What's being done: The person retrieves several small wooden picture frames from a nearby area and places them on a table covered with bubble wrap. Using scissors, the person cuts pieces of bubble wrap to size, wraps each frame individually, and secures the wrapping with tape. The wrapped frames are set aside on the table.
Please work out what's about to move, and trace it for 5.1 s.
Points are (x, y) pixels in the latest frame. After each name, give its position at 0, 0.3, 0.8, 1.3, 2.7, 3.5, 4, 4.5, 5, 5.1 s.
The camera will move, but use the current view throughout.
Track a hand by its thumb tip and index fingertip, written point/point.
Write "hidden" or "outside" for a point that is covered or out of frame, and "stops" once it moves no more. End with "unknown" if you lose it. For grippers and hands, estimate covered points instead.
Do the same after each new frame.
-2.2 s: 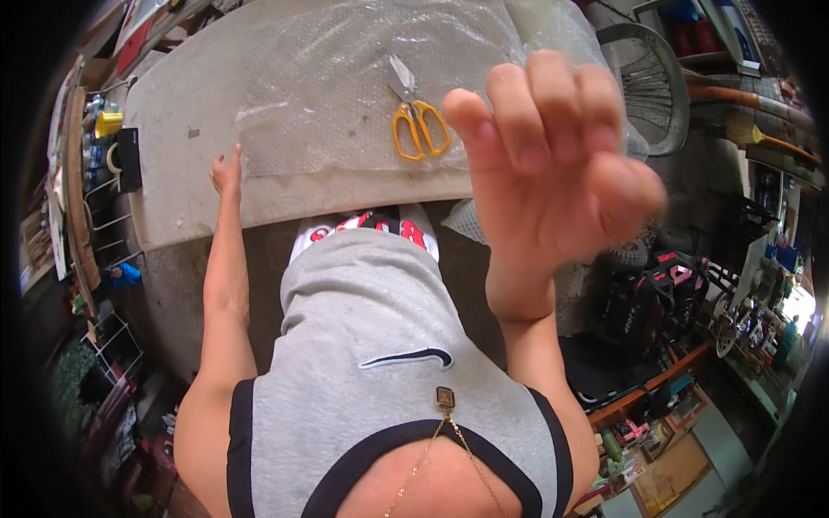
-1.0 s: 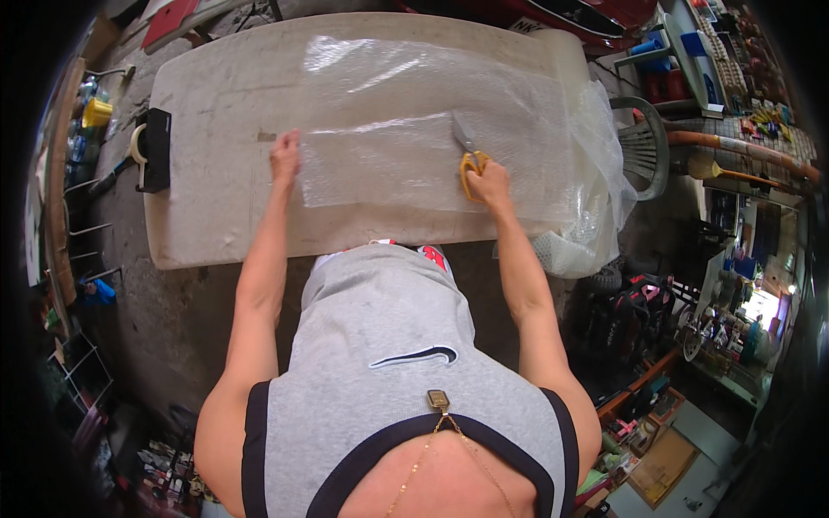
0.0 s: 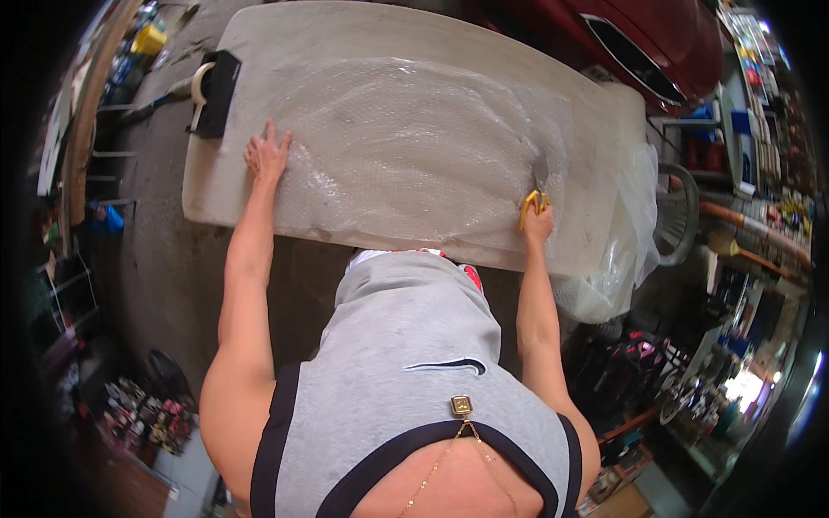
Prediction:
yellow-handled scissors: (538, 192) (539, 186) (414, 169) (303, 106) hidden hidden hidden hidden hidden hidden
bubble wrap sheet: (414, 145) (385, 141) (385, 161) (385, 161) hidden hidden hidden hidden hidden hidden
left hand: (290, 136)/(270, 121) (286, 142)/(261, 134) (274, 184)/(271, 188) (270, 193)/(261, 192) (145, 380)/(139, 361) (133, 406)/(134, 401) (153, 436)/(153, 432) (195, 476)/(195, 472) (226, 493)/(228, 492) (233, 499)/(233, 497)
right hand: (529, 200)/(540, 203) (532, 197)/(540, 201) (422, 182)/(425, 185) (300, 130)/(308, 126) (141, 370)/(137, 378) (133, 403)/(135, 401) (148, 435)/(150, 436) (194, 475)/(195, 474) (223, 497)/(225, 498) (228, 502)/(230, 502)

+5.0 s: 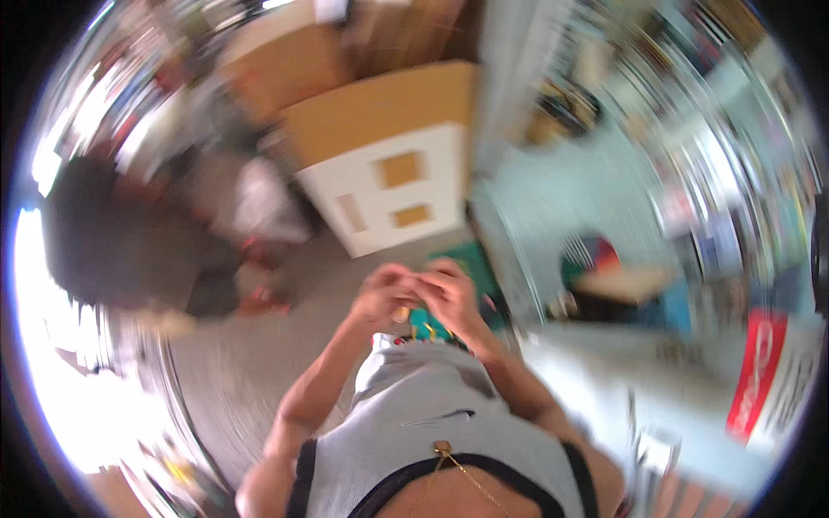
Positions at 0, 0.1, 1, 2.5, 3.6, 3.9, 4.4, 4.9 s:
stack of orange wooden picture frames: hidden hidden (674, 168) (674, 168) (669, 175) (666, 175) (668, 174) (679, 151)
left hand: (411, 282)/(411, 279) (440, 259)/(439, 260) (493, 178)/(487, 181) (660, 115)/(657, 116) (660, 166)/(668, 170) (657, 168)/(665, 171) (660, 169)/(666, 172) (674, 146)/(678, 151)
right hand: (417, 287)/(419, 279) (454, 272)/(455, 266) (584, 180)/(581, 192) (656, 205)/(654, 207) (661, 164)/(660, 170) (660, 165)/(659, 169) (657, 171)/(657, 172) (666, 151)/(666, 153)

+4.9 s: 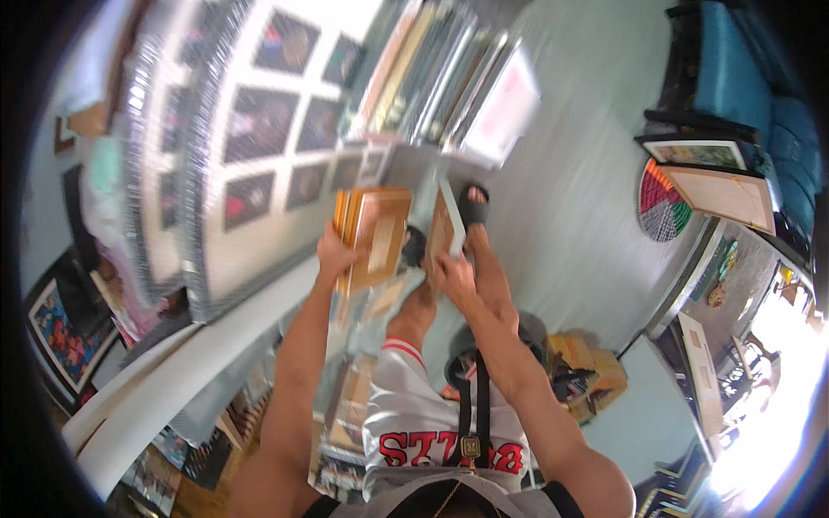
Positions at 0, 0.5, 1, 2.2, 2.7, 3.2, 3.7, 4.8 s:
stack of orange wooden picture frames: (369, 237) (427, 336) (738, 327) (769, 366) (772, 369) (764, 384) (760, 394) (740, 415)
white picture frame: (446, 233) (603, 293) (639, 386) (702, 366) (727, 383) (727, 394) (727, 401) (708, 449)
left hand: (364, 250)/(339, 223) (361, 355)/(367, 287) (738, 316)/(736, 282) (783, 351)/(775, 350) (786, 358)/(778, 361) (775, 375)/(769, 377) (767, 388)/(761, 389) (743, 414)/(739, 415)
right hand: (437, 263)/(438, 257) (573, 309)/(574, 305) (617, 370)/(618, 365) (697, 352)/(695, 349) (719, 373)/(720, 371) (724, 368)/(719, 366) (720, 393)/(720, 391) (696, 452)/(695, 458)

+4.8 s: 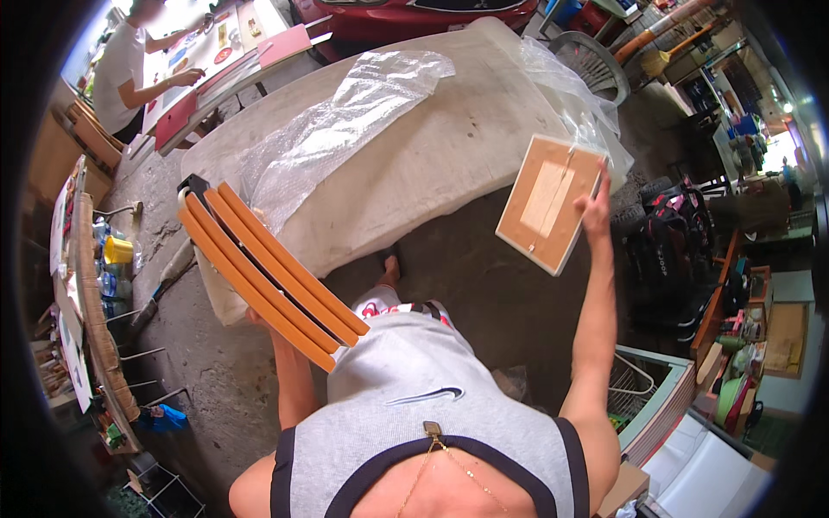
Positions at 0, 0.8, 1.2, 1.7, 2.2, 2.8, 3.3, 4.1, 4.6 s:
bubble wrap sheet: (343, 123) (343, 123) (343, 123) (362, 123) (408, 112) (422, 123) (345, 177) stops
stack of orange wooden picture frames: (269, 272) (334, 203) (380, 230) (360, 198) (379, 100) (386, 108) (385, 137) (395, 154) (395, 154)
white picture frame: (551, 203) (522, 116) stops
left hand: (250, 300)/(271, 257) (308, 244)/(310, 206) (370, 282)/(345, 244) (347, 250)/(326, 212) (354, 145)/(340, 132) (361, 153)/(344, 141) (365, 159)/(361, 157) (330, 209)/(308, 218) (314, 232)/(292, 231)
right hand: (581, 199)/(597, 159) (539, 107)/(534, 94) (407, 65)/(411, 60) (471, 108)/(464, 111) (473, 131)/(458, 121) (485, 158)/(481, 160) (502, 166)/(499, 163) (458, 151)/(455, 150) (429, 149)/(435, 150)

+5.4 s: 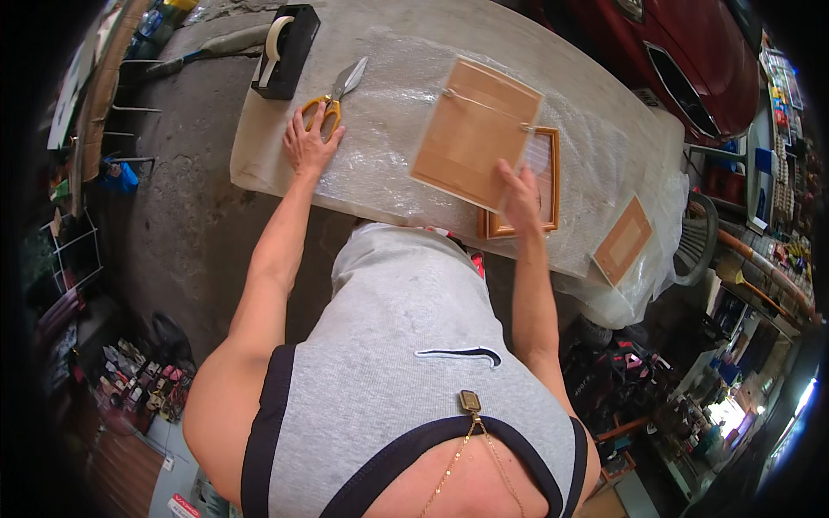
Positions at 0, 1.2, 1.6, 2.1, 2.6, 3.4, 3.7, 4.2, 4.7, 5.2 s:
yellow-handled scissors: (332, 100) (332, 100) (332, 100) (332, 100) (332, 100) (308, 167) (356, 192) (340, 263) (326, 228) (321, 219)
bubble wrap sheet: (414, 136) (414, 136) (414, 136) (414, 136) (414, 136) (414, 136) (414, 136) (434, 159) (428, 162) (425, 160)
wooden picture frame with hanging wire: (477, 133) (416, 129) (425, 155) (526, 176) (524, 171) (532, 178) stops
left hand: (341, 131)/(323, 103) (332, 190)/(323, 168) (327, 187)/(326, 168) (319, 180)/(318, 161) (315, 169)/(303, 144) (312, 195)/(324, 166) (334, 170)/(326, 168) (331, 186)/(328, 194) (330, 182)/(326, 193) (330, 177)/(324, 190)
right hand: (502, 166)/(502, 152) (436, 151)/(438, 140) (452, 181)/(451, 168) (555, 199)/(549, 188) (549, 198)/(562, 199) (305, 181)/(316, 174) (346, 203)/(356, 219) (337, 270)/(344, 286) (324, 231)/(321, 246) (318, 220)/(315, 238)

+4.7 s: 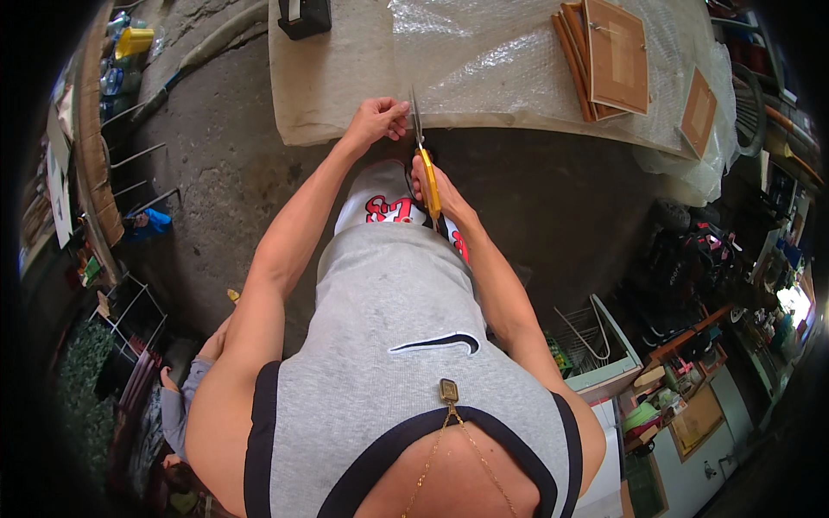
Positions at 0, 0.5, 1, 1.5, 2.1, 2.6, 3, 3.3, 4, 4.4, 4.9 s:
yellow-handled scissors: (422, 152) (414, 142) (412, 134) (411, 122) (411, 115) (410, 104) (408, 90) (406, 78) (405, 57) stops
left hand: (407, 103)/(404, 117) (405, 98)/(400, 115) (402, 100)/(397, 117) (394, 105)/(388, 121) (407, 58)/(399, 78) (402, 66)/(399, 89) (402, 67)/(399, 88) (400, 65)/(398, 84) (391, 62)/(394, 81) (387, 65)/(390, 87) (387, 77)/(382, 100)
right hand: (417, 158)/(415, 178) (407, 147)/(406, 171) (408, 137)/(402, 165) (407, 121)/(400, 152) (405, 115)/(401, 150) (400, 116)/(404, 147) (404, 100)/(401, 136) (404, 87)/(398, 125) (403, 62)/(399, 102) (403, 60)/(399, 101) (406, 58)/(405, 98)

